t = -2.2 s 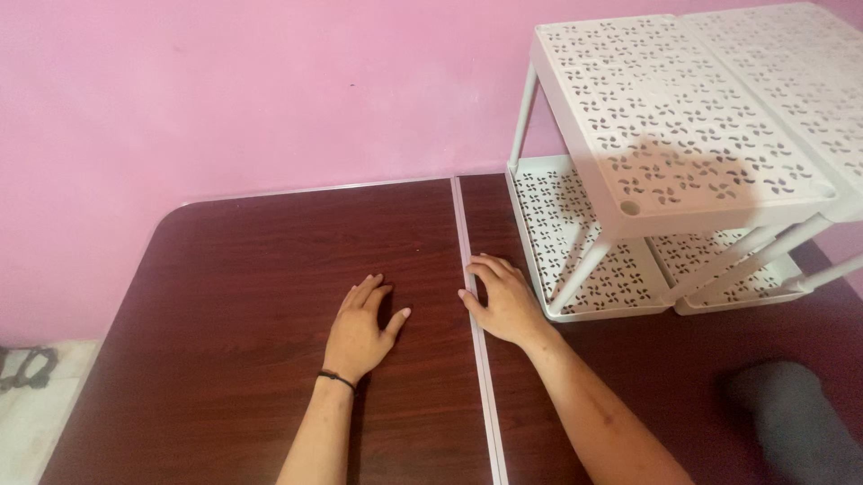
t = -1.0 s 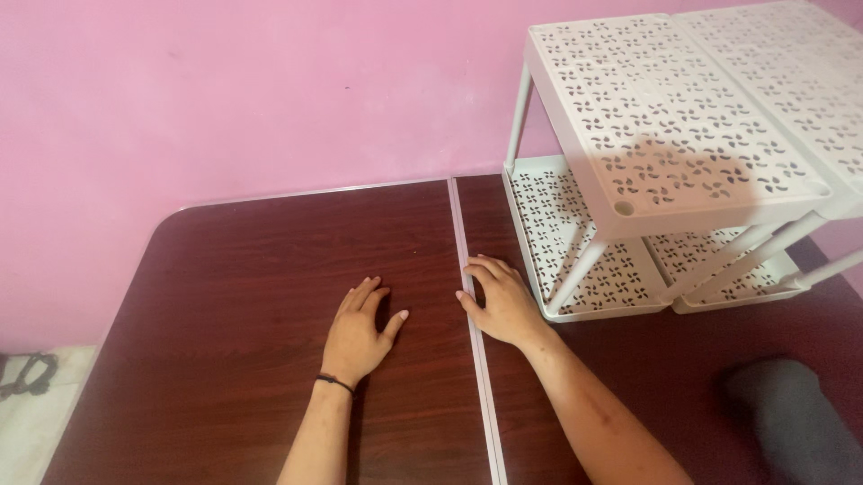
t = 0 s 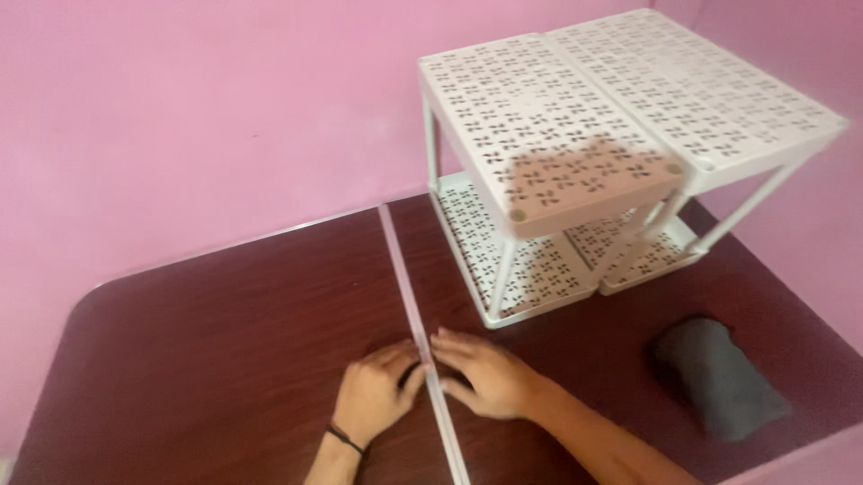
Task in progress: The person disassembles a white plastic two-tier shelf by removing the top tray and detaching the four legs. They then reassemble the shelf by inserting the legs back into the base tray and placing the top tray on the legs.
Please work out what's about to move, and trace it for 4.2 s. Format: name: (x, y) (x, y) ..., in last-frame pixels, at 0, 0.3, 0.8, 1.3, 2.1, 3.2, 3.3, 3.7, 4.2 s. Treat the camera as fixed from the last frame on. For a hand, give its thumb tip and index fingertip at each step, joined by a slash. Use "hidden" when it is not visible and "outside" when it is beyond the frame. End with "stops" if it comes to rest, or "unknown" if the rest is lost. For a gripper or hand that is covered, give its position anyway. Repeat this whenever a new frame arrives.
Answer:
dark grey cloth: (717, 377) (717, 377) (706, 389) (543, 397) (250, 379) (148, 431) (154, 410) stops
left hand: (427, 366)/(417, 355) (573, 373)/(561, 360) (696, 363)/(668, 351) (533, 352)/(515, 368) (173, 393)/(191, 407) (55, 474)/outside (82, 451)/(57, 463) (273, 315)/(262, 314) (410, 178)/(400, 175)
right hand: (441, 386)/(432, 347) (629, 373)/(635, 355) (729, 389)/(766, 383) (559, 384)/(561, 367) (258, 346)/(255, 331) (159, 383)/(159, 369) (169, 381)/(168, 367) (316, 325)/(321, 317) (614, 217)/(620, 228)

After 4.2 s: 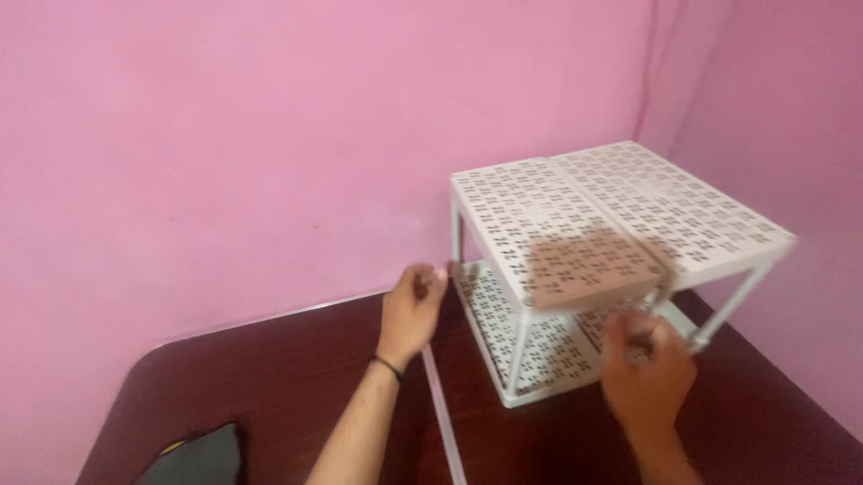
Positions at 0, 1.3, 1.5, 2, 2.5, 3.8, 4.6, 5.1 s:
white perforated top tray: (553, 229) (509, 230) (494, 237) (382, 262) (345, 276) (292, 276) stops
white shelf base with legs: (530, 339) (507, 341) (495, 349) (413, 361) (374, 370) (329, 364) stops
white two-tier plastic shelf: (667, 236) (667, 236) (667, 236) (667, 236) (667, 236) (667, 236) (694, 243) (639, 264)
left hand: (443, 274)/(433, 271) (475, 248)/(467, 246) (473, 251)/(469, 246) (391, 303)/(329, 310) (249, 323)/(206, 328) (471, 247)/(453, 217) (573, 221)/(569, 183) (573, 272)/(541, 240)
right hand: (615, 311)/(622, 321) (580, 255)/(606, 249) (577, 232)/(597, 224) (471, 227)/(469, 215) (434, 263)/(440, 263) (624, 222)/(672, 200) (776, 245)/(820, 240) (707, 219)/(717, 222)

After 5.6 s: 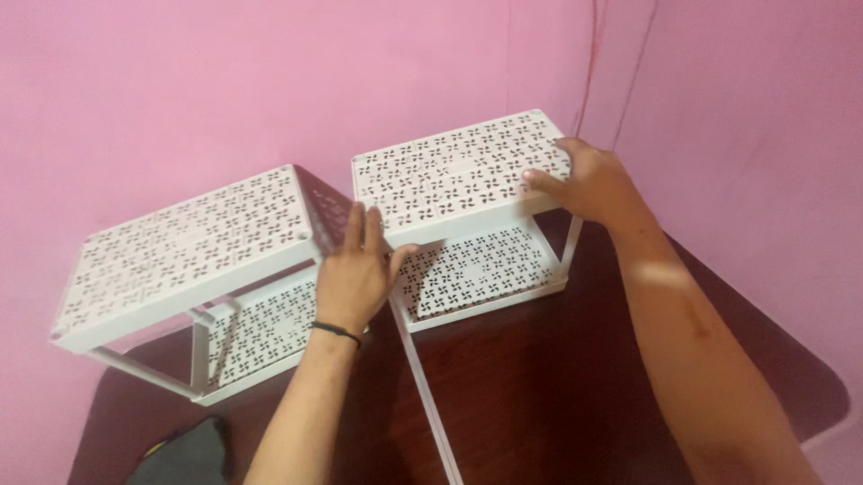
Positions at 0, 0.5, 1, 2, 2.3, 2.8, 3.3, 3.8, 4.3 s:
white perforated top tray: (189, 252) (189, 252) (189, 252) (200, 224) (215, 236) (179, 247) (169, 244) (178, 247) (172, 239)
white shelf base with legs: (259, 334) (259, 334) (259, 334) (270, 316) (279, 325) (263, 349) (266, 364) stops
white two-tier plastic shelf: (465, 202) (435, 200) (428, 202) (388, 210) stops
left hand: (416, 247)/(369, 209) (389, 234)/(345, 206) (381, 232)/(345, 207) (127, 322)/(91, 315) (106, 330)/(114, 325) (45, 358)/(64, 334) (31, 357)/(44, 343) (94, 335)/(51, 339) (92, 322)/(49, 345)
right hand: (524, 181)/(559, 152) (504, 176)/(524, 146) (498, 166)/(515, 144) (316, 275)/(341, 234) (323, 258)/(345, 225) (321, 241)/(320, 258) (322, 230)/(321, 254) (320, 231)/(325, 254) (298, 231)/(305, 245)

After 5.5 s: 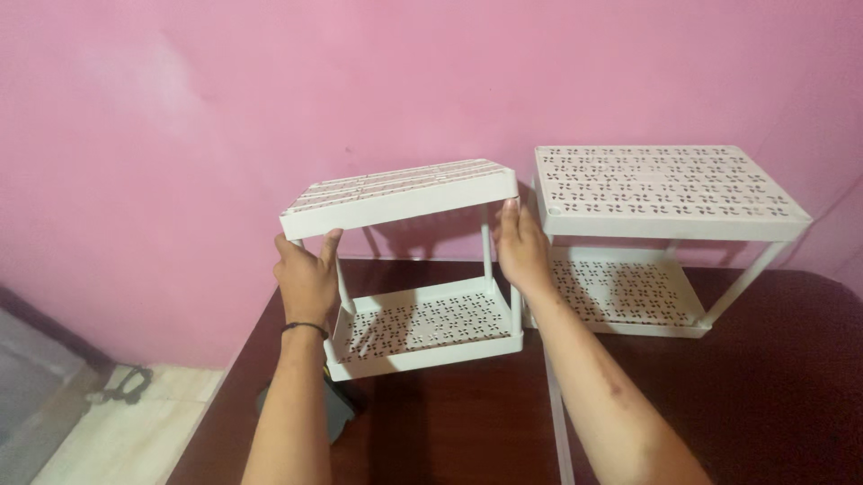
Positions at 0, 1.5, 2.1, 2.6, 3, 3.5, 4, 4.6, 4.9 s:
white perforated top tray: (401, 190) (383, 219) (411, 221) (419, 215) (422, 212) (414, 220) (404, 219) (405, 209) (404, 211)
white shelf base with legs: (425, 329) (403, 340) (440, 338) (444, 342) (446, 341) (450, 347) (424, 335) (430, 314) (437, 310)
left hand: (340, 229)/(301, 238) (344, 269)/(303, 257) (400, 295)/(352, 257) (413, 277)/(363, 250) (412, 270)/(362, 247) (424, 285)/(370, 264) (397, 270)/(379, 245) (414, 266)/(395, 222) (411, 260)/(398, 230)
right hand: (508, 201)/(497, 217) (390, 304)/(437, 245) (475, 280)/(465, 293) (497, 261)/(488, 288) (491, 264)/(485, 285) (500, 257)/(492, 271) (443, 313)/(469, 271) (485, 273)/(473, 282) (491, 273)/(480, 284)

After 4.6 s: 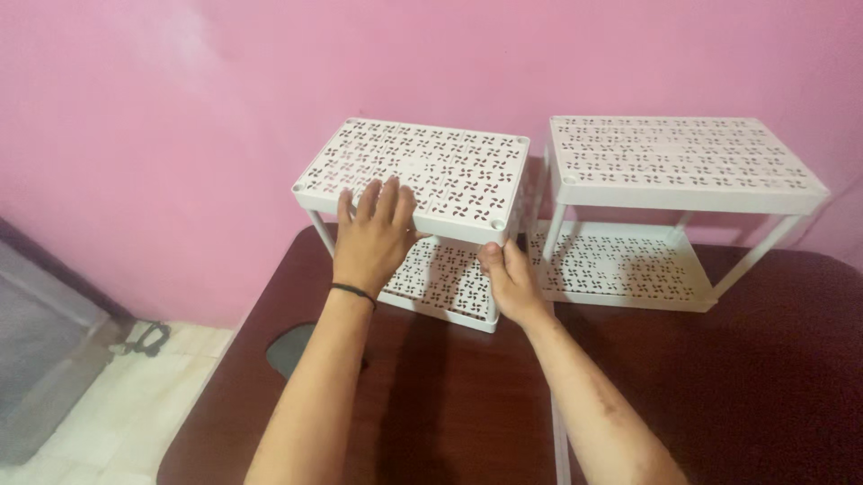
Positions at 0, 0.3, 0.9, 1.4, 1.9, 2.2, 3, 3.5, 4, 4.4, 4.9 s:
white perforated top tray: (415, 172) (414, 174) (407, 172) (410, 177) (422, 167) (421, 172) (404, 188) (381, 203) (360, 189) (363, 192) (377, 197)
white shelf base with legs: (434, 280) (441, 277) (444, 273) (446, 277) (435, 277) (438, 277) (423, 287) (409, 301) (403, 277) (375, 315) (395, 320)
left hand: (421, 232)/(404, 185) (418, 225)/(407, 193) (425, 230)/(408, 194) (436, 230)/(414, 196) (399, 232)/(339, 178) (338, 232)/(312, 199) (309, 268)/(293, 227) (309, 323)/(309, 296) (295, 262)/(250, 212) (343, 277)/(284, 252) (358, 269)/(324, 246)
right hand: (492, 244)/(480, 252) (498, 244)/(487, 254) (514, 233)/(492, 237) (519, 233)/(505, 253) (533, 216)/(519, 252) (533, 205)/(512, 205) (520, 186)/(514, 188) (476, 201)/(502, 173) (344, 322)/(356, 285) (422, 278)/(426, 262) (463, 264)/(438, 271)

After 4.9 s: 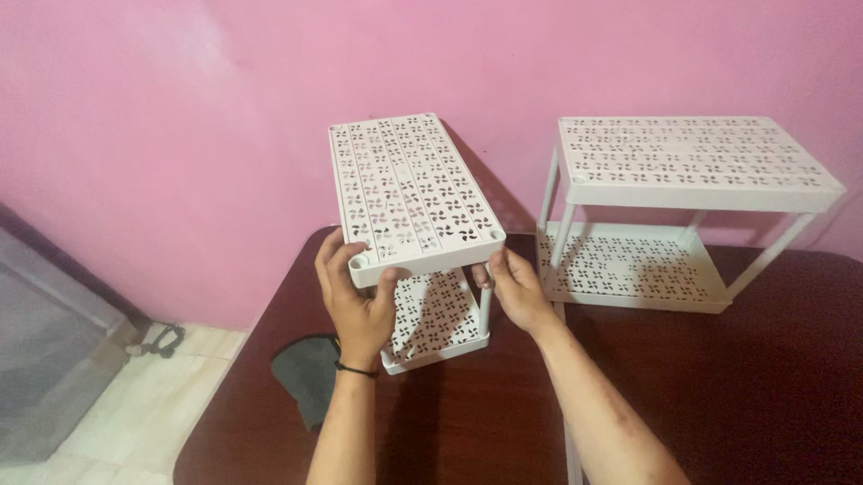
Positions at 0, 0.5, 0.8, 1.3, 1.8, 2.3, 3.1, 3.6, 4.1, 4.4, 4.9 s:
white perforated top tray: (409, 191) (408, 191) (409, 188) (413, 190) (414, 189) (415, 179) (412, 186) (417, 181) (409, 174) (413, 176) (419, 174)
white shelf base with legs: (431, 313) (431, 314) (431, 311) (434, 313) (435, 311) (436, 306) (439, 308) (444, 307) (440, 283) (437, 292) (442, 320)
left hand: (396, 263)/(361, 242) (426, 274)/(357, 242) (424, 270)/(355, 240) (424, 273)/(356, 242) (421, 270)/(355, 240) (430, 274)/(367, 238) (438, 269)/(373, 247) (433, 264)/(374, 243) (390, 243)/(359, 240) (375, 247)/(372, 235) (438, 272)/(419, 238)
right hand: (495, 255)/(469, 262) (496, 254)/(477, 267) (487, 260)/(470, 263) (485, 259)/(473, 267) (490, 262)/(471, 268) (504, 251)/(475, 270) (508, 253)/(490, 278) (481, 263)/(469, 260) (467, 258)/(467, 270) (505, 223)/(462, 252) (491, 179)/(482, 165)

